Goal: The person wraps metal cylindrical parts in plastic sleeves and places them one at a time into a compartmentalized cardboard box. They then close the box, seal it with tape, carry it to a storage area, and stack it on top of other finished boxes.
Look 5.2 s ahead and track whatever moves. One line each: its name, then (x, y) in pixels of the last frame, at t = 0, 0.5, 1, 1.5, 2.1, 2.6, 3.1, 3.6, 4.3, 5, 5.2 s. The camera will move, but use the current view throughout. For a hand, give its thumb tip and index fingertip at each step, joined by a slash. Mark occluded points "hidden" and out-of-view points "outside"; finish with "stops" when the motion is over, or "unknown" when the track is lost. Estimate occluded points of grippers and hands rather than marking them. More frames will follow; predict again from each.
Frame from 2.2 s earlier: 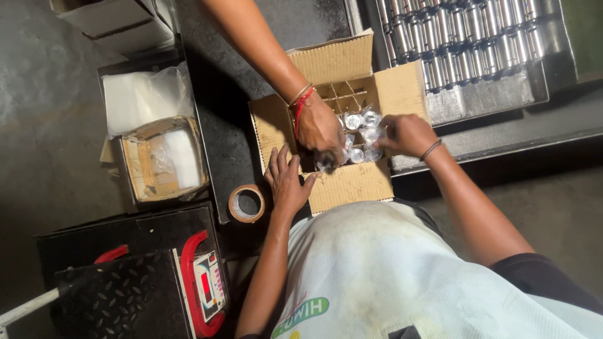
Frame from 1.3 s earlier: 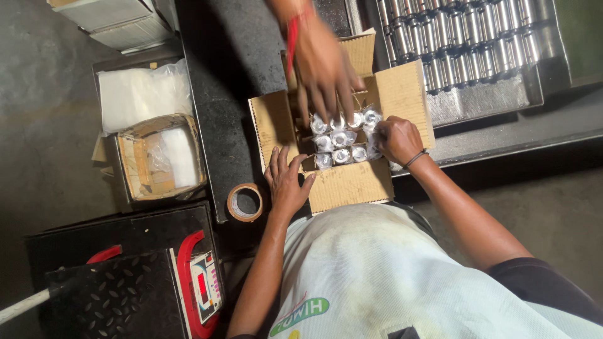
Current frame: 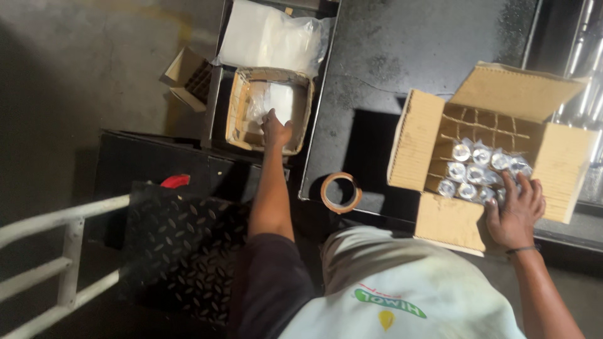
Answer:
stack of white plastic sleeves: (280, 102) (280, 102) (290, 103) (290, 104) (284, 104) (298, 105) (288, 104) (477, 177) (472, 185) (498, 182) (476, 184)
left hand: (291, 119)/(271, 104) (297, 122)/(270, 111) (303, 122)/(292, 116) (307, 132)/(303, 121) (297, 127)/(270, 128) (304, 124)/(292, 120) (289, 116)/(280, 107) (436, 183)/(435, 165) (437, 193)/(433, 178) (434, 191)/(427, 172) (430, 189)/(424, 172)
right hand: (488, 202)/(505, 174) (499, 210)/(515, 182) (501, 208)/(519, 180) (503, 207)/(520, 180) (504, 204)/(519, 177) (502, 204)/(518, 177) (499, 200)/(513, 174) (493, 207)/(477, 171) (473, 198)/(465, 184) (523, 195)/(519, 184) (487, 200)/(484, 186)

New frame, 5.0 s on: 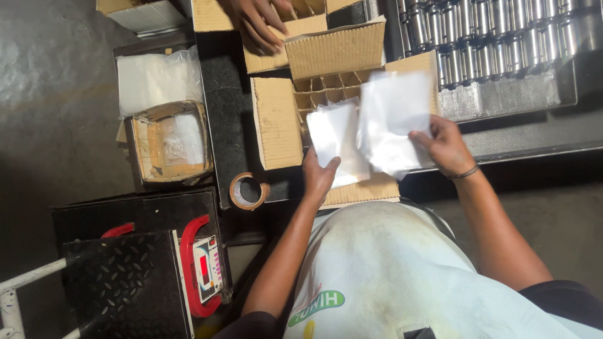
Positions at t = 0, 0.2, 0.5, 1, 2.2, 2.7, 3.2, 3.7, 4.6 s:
stack of white plastic sleeves: (369, 132) (355, 141) (354, 141) (357, 136) (347, 143) (347, 144) (346, 146) (347, 141) (350, 135)
left hand: (339, 159)/(328, 145) (336, 159)/(329, 146) (330, 152)/(331, 146) (335, 152)/(334, 147) (331, 146)/(332, 149) (340, 155)/(333, 146) (340, 154)/(333, 145) (335, 151)/(333, 145) (344, 137)/(342, 127)
right hand: (413, 134)/(409, 125) (385, 150)/(380, 138) (386, 151)/(383, 136) (386, 148)/(385, 135) (375, 152)/(374, 134) (369, 156)/(374, 141) (369, 149)/(373, 145) (364, 151)/(372, 140) (365, 143)/(360, 126)

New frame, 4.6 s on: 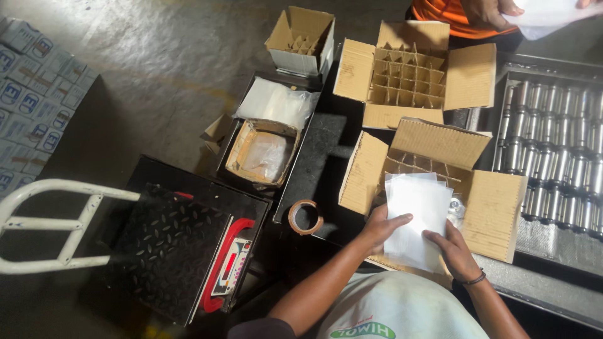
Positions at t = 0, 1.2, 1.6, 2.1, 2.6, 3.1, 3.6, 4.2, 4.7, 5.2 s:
stack of white plastic sleeves: (416, 219) (420, 249) (426, 256) (439, 257) (434, 265) (452, 222) (439, 208) (423, 189) (404, 234) (448, 248)
clear plastic sleeve: hidden hidden hidden hidden hidden hidden hidden hidden (450, 213) (501, 259)
left hand: (411, 218)/(411, 209) (393, 245)/(414, 227) (394, 247)/(412, 227) (412, 259)/(422, 233) (403, 250)/(419, 249) (407, 215)/(412, 191) (462, 203)/(465, 208) (429, 184)/(440, 183) (409, 220)/(421, 218) (476, 242)/(471, 244)
right hand: (427, 233)/(427, 217) (441, 258)/(430, 224) (462, 260)/(437, 232) (471, 258)/(468, 234) (454, 264)/(443, 250) (473, 237)/(468, 234) (427, 225)/(435, 210) (427, 209)/(430, 211) (471, 219)/(464, 223) (489, 253)/(490, 226)

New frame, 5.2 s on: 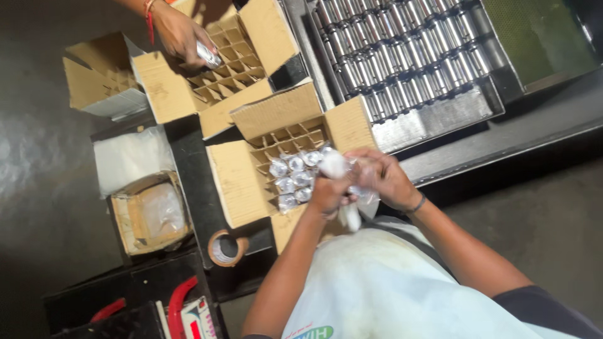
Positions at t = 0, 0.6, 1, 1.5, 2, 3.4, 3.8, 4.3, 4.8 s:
stack of white plastic sleeves: (341, 186) (313, 187) (307, 183) (298, 222) (282, 238) (304, 188) (308, 188) (322, 197) (282, 238)
shiny metal cylinder: hidden (377, 79) (372, 107) (327, 209) (281, 202) (276, 208) (276, 208) (276, 208) hidden
shiny metal cylinder: hidden hidden hidden hidden hidden (381, 72) (375, 77) (339, 176) (286, 191)
clear plastic sleeve: (364, 184) (331, 164) (320, 163) (320, 207) (281, 202) (276, 208) (276, 208) (276, 208) hidden
clear plastic sleeve: hidden hidden hidden hidden hidden (321, 170) (326, 170) (315, 174) (286, 191)
left hand: (356, 166)/(355, 170) (323, 175)/(319, 179) (316, 173)/(315, 176) (287, 200)/(289, 194) (272, 227)/(280, 213) (311, 178)/(305, 177) (315, 179)/(312, 181) (327, 199)/(323, 180) (255, 214)/(267, 219)
right hand: (359, 179)/(349, 154) (362, 82)/(376, 74) (394, 106)/(393, 121) (325, 190)/(315, 194) (286, 191)/(280, 184) (370, 74)/(378, 73) (373, 80)/(387, 84) (349, 185)/(354, 172) (287, 187)/(282, 174)

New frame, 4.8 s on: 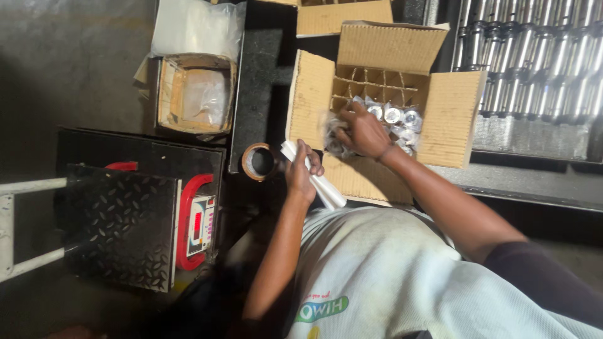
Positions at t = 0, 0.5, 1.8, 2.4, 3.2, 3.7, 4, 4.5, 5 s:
stack of white plastic sleeves: (314, 176) (326, 168) (361, 138) (317, 165) (346, 151) (353, 130) (365, 140) (350, 168) (331, 178)
shiny metal cylinder: hidden hidden (470, 90) (349, 112) (345, 113) stops
shiny metal cylinder: hidden hidden hidden hidden hidden (496, 74) (494, 52) (382, 153) (392, 141)
clear plastic sleeve: hidden hidden (395, 124) (341, 112) stops
clear plastic sleeve: hidden hidden hidden hidden (388, 139) (375, 125) (393, 131) (378, 152) (392, 143)
left hand: (300, 142)/(307, 152) (328, 148)/(334, 140) (378, 135)/(373, 139) (310, 133)/(314, 141) (365, 130)/(363, 128) (369, 129)/(360, 133) (383, 136)/(376, 144) (355, 139)/(361, 140) (337, 153)/(338, 152)
right hand: (340, 132)/(341, 117) (346, 136)/(349, 126) (489, 98)/(470, 116) (345, 118)/(347, 102) (399, 127)/(402, 131) (476, 77)/(509, 66) (488, 58)/(488, 80) (388, 155)/(387, 144) (381, 148)/(381, 130)

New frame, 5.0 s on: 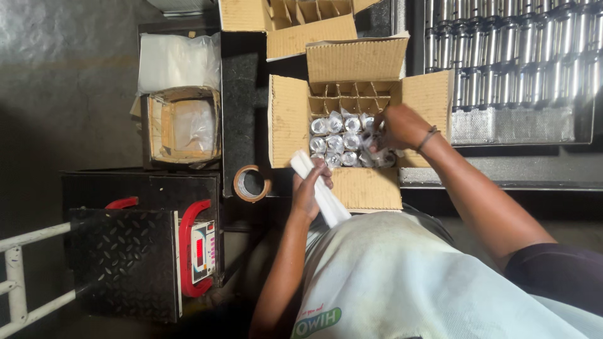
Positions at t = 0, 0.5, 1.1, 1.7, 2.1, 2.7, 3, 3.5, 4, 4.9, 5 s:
stack of white plastic sleeves: (319, 189) (351, 172) (332, 146) (380, 156) (314, 179) (323, 170) (339, 158) (339, 143) (353, 140) (317, 183) (315, 175)
shiny metal cylinder: hidden hidden (491, 79) (362, 139) (323, 99) (319, 108) stops
shiny metal cylinder: hidden hidden hidden hidden hidden hidden hidden (481, 80) (416, 125) (320, 91) (320, 91)
clear plastic sleeve: hidden (363, 145) (367, 139) (351, 134) (321, 100) (319, 108) stops
clear plastic sleeve: hidden hidden hidden hidden hidden hidden (377, 143) (363, 141) (377, 124) (320, 91) (320, 91)
left hand: (322, 164)/(324, 163) (343, 151)/(345, 139) (349, 143)/(341, 148) (380, 149)/(376, 139) (303, 147)/(309, 156) (315, 152)/(323, 144) (352, 137)/(356, 137) (354, 140)/(344, 149) (366, 139)/(362, 137) (323, 166)/(328, 161) (323, 155)/(325, 146)
right hand: (366, 153)/(364, 135) (368, 141)/(369, 141) (464, 82)/(495, 70) (391, 157)/(387, 138) (322, 104)/(322, 93) (332, 121)/(333, 108) (383, 135)/(387, 131) (466, 71)/(492, 63) (425, 131)/(414, 137) (337, 105)/(336, 80) (343, 119)/(344, 115)

